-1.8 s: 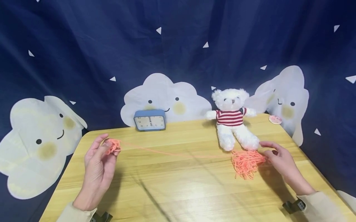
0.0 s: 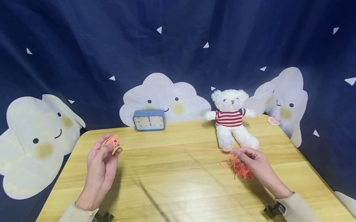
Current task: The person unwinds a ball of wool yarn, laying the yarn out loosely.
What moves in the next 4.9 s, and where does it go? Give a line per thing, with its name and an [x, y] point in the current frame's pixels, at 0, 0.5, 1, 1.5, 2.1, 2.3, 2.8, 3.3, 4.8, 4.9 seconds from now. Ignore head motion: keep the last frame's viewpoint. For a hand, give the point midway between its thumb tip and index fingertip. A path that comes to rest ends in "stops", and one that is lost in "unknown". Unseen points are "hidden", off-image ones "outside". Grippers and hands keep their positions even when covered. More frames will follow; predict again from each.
orange wool yarn: [113, 142] [112, 144] [121, 144] [137, 151] [137, 154] [137, 153] [143, 152] [169, 149] [177, 156] [177, 156]
left hand: [109, 140] [108, 140] [104, 140] [105, 140] [107, 139] [107, 139] [107, 139] [104, 141] [122, 142] [124, 143]
right hand: [234, 154] [255, 152] [263, 150] [262, 157] [231, 148] [203, 155] [188, 165] [221, 156] [255, 154] [255, 150]

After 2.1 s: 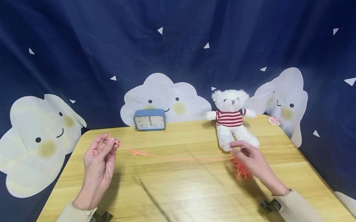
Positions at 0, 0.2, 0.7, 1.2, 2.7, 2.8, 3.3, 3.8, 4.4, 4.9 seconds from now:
orange wool yarn: [138, 153] [137, 153] [144, 152] [169, 149] [177, 155] [177, 155] [167, 153] [162, 149] [197, 154] [214, 158]
left hand: [108, 138] [108, 139] [108, 139] [105, 140] [123, 141] [125, 142] [128, 140] [125, 138] [161, 159] [179, 161]
right hand: [231, 148] [204, 154] [188, 165] [221, 155] [255, 154] [255, 150] [195, 154] [186, 161] [228, 154] [251, 153]

